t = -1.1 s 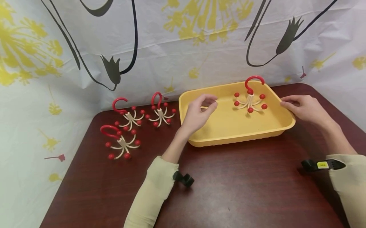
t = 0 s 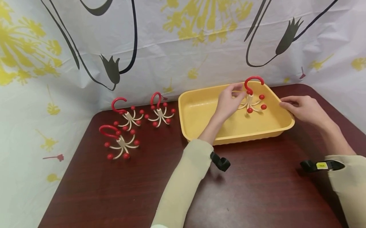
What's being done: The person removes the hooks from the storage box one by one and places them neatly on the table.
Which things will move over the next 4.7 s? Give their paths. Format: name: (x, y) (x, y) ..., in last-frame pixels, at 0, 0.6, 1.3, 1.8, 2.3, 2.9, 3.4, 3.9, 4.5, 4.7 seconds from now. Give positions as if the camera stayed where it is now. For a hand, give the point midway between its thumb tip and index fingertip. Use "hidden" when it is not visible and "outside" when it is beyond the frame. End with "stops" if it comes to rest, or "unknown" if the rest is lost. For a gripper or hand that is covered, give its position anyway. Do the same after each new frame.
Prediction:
red and cream multi-prong hook: (250, 98) (250, 99) (250, 99) (246, 101) (242, 99) (231, 100) (215, 101) (197, 104) (181, 108) (178, 110)
left hand: (248, 89) (253, 82) (256, 85) (252, 86) (246, 85) (232, 83) (216, 84) (196, 88) (178, 92) (173, 94)

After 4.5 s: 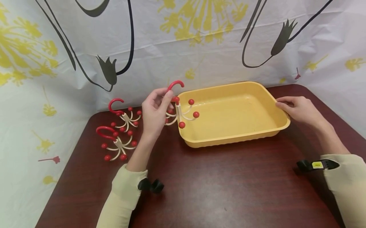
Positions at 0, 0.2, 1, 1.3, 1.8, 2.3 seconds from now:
red and cream multi-prong hook: (178, 108) (175, 110) (161, 121) (159, 127) (156, 132) (156, 133)
left hand: (175, 92) (170, 94) (154, 108) (151, 113) (149, 119) (150, 121)

